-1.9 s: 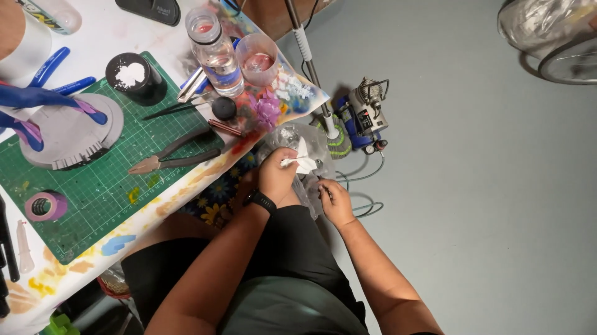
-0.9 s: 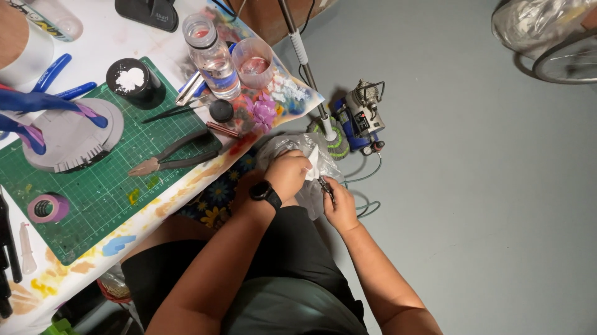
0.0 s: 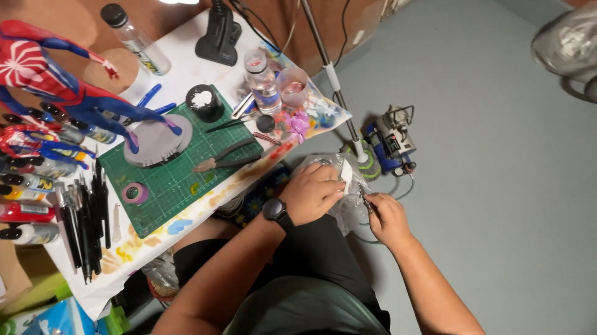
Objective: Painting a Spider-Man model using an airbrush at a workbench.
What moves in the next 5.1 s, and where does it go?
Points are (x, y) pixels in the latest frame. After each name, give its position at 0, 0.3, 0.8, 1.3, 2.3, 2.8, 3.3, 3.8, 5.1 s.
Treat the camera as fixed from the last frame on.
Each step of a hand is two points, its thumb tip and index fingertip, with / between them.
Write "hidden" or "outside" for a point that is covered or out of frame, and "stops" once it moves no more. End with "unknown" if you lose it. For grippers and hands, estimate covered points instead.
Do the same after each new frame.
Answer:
silver airbrush: (367, 199) (362, 205) (369, 214) (379, 221) (378, 219) (386, 215) (385, 213) (372, 220) (403, 225)
crumpled white tissue: (346, 175) (344, 196) (345, 206) (356, 217) (356, 211) (362, 211) (361, 206) (351, 221) (344, 194)
left hand: (345, 192)/(343, 189) (337, 202)/(333, 208) (336, 207)/(346, 216) (335, 221)/(346, 219) (336, 212)/(347, 211) (352, 227)/(361, 218) (349, 208)/(357, 207) (332, 219)/(342, 215) (328, 195)/(339, 191)
right hand: (370, 205)/(365, 196) (370, 211)/(362, 204) (376, 216)/(369, 210) (380, 221)/(376, 217) (383, 226)/(376, 219) (390, 218)/(384, 213) (388, 222)/(381, 214) (374, 229)/(371, 224) (389, 222)/(398, 217)

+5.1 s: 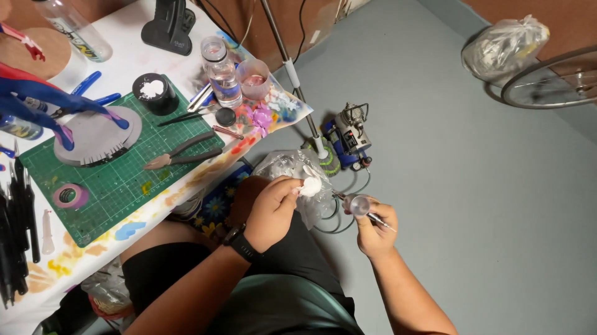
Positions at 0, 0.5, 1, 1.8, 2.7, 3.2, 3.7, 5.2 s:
silver airbrush: (366, 213) (342, 191) (333, 188) (332, 188) (307, 106) (305, 107) (306, 104) (309, 117)
left hand: (294, 188)/(305, 184) (300, 183)/(307, 178) (310, 187)/(309, 178) (305, 186)/(304, 176) (297, 188)/(296, 179) stops
right hand: (353, 211)/(361, 206) (344, 194)/(345, 184) (333, 191)/(333, 182) (332, 190)/(333, 181) (310, 108)/(309, 97) (308, 109)/(306, 96) (307, 106)/(309, 97) (313, 119)/(314, 112)

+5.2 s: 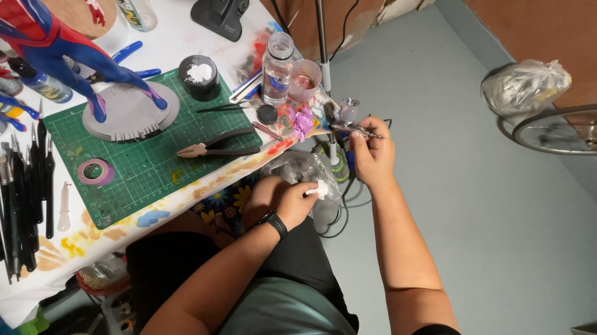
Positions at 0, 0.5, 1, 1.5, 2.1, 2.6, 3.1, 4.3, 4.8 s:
silver airbrush: (353, 129) (358, 137) (356, 138) (354, 176) (360, 190) (374, 197) (382, 190) (381, 192) (373, 193)
crumpled white tissue: (321, 190) (321, 191) (322, 191) (321, 189) (317, 197) (242, 229) (224, 236) (96, 295) (67, 238)
left hand: (317, 195)/(318, 185) (317, 195)/(317, 186) (317, 196)/(318, 186) (318, 196)/(319, 186) (313, 199)/(313, 190) (244, 227)/(244, 221) (232, 225)/(233, 221) (154, 244)/(166, 236) (121, 217)/(137, 185)
right hand: (357, 131)/(359, 124) (361, 138)/(364, 131) (358, 140)/(362, 132) (350, 182)/(342, 178) (364, 190)/(359, 187) (378, 204)/(383, 197) (380, 195)/(388, 193) (381, 195)/(380, 186) (370, 195)/(368, 185)

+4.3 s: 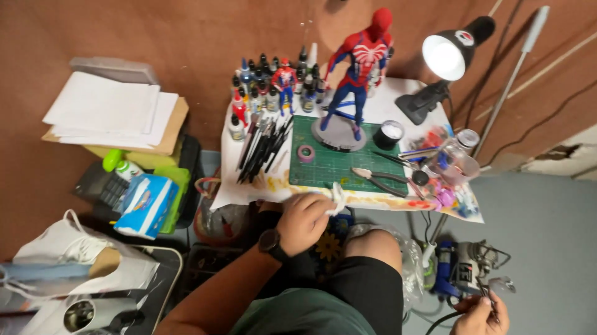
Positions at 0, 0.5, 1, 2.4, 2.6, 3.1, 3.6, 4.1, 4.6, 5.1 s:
silver airbrush: (489, 298) (481, 293) (476, 285) hidden (484, 282) (483, 301) (494, 294) (489, 286) (486, 284) (486, 281)
crumpled white tissue: (337, 198) (326, 167) (358, 180) stops
red paint bottle: (239, 109) (239, 109) (242, 110) (279, 234) (284, 250) (293, 280) (310, 258) (311, 235) (308, 240) (309, 240)
left hand: (327, 207)/(335, 207) (312, 184)/(331, 172) (245, 103)/(236, 112) (281, 250)/(282, 251) (283, 240)/(283, 237) (286, 257)/(294, 253) (300, 259)/(305, 255) (309, 253)/(313, 255) (305, 258)/(311, 255) (306, 253)/(313, 250)
right hand: (487, 300)/(490, 293) (477, 292)/(477, 283) (470, 288)/(468, 281) unknown

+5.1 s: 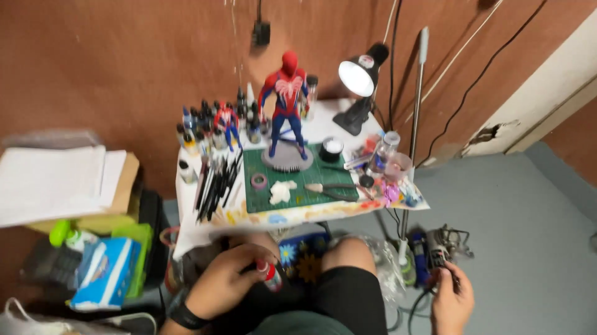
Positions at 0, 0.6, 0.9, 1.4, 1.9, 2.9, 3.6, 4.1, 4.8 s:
silver airbrush: (449, 272) (457, 288) (459, 299) (456, 294) (451, 286) (451, 286) (449, 289) (460, 294) (463, 301)
red paint bottle: (270, 276) (280, 321) outside (275, 328) (275, 302) (294, 322) (254, 317) (272, 316) (276, 331)
left hand: (266, 288)/(275, 284) (264, 302)/(273, 298) (273, 292)/(277, 287) (271, 292)/(271, 289) (269, 292)/(274, 282) (290, 305)/(294, 312) (206, 296)/(218, 287) (265, 293)/(265, 297) (283, 300)/(283, 295)

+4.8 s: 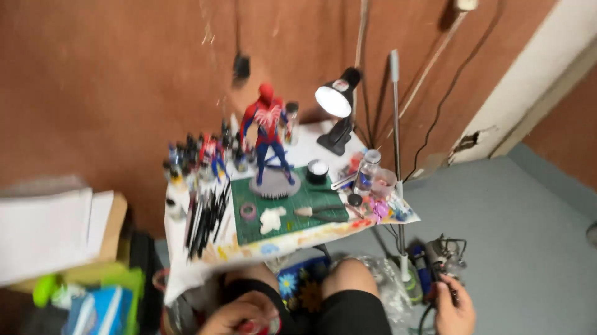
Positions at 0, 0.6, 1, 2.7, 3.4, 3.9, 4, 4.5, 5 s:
silver airbrush: (449, 287) (427, 273) (440, 286) (433, 275) (415, 268) (412, 268) (410, 268) (415, 278) (420, 279)
red paint bottle: (262, 325) (256, 283) (272, 312) (306, 303) (384, 270) (382, 270) (382, 272) stops
left hand: (268, 294)/(269, 289) (266, 294)/(274, 286) (283, 296)/(278, 299) (316, 299)/(322, 298) (390, 280)/(393, 259) (385, 279)/(385, 260) (387, 282)/(386, 264) (386, 286)/(388, 268) (389, 286)/(388, 269)
right hand: (435, 275)/(436, 268) (431, 272)/(431, 264) (431, 271)/(431, 270) (429, 267)/(427, 264) (392, 268)/(401, 265) (393, 267)/(395, 266) (395, 270)/(395, 267) (399, 277)/(401, 271) (401, 279)/(404, 273)

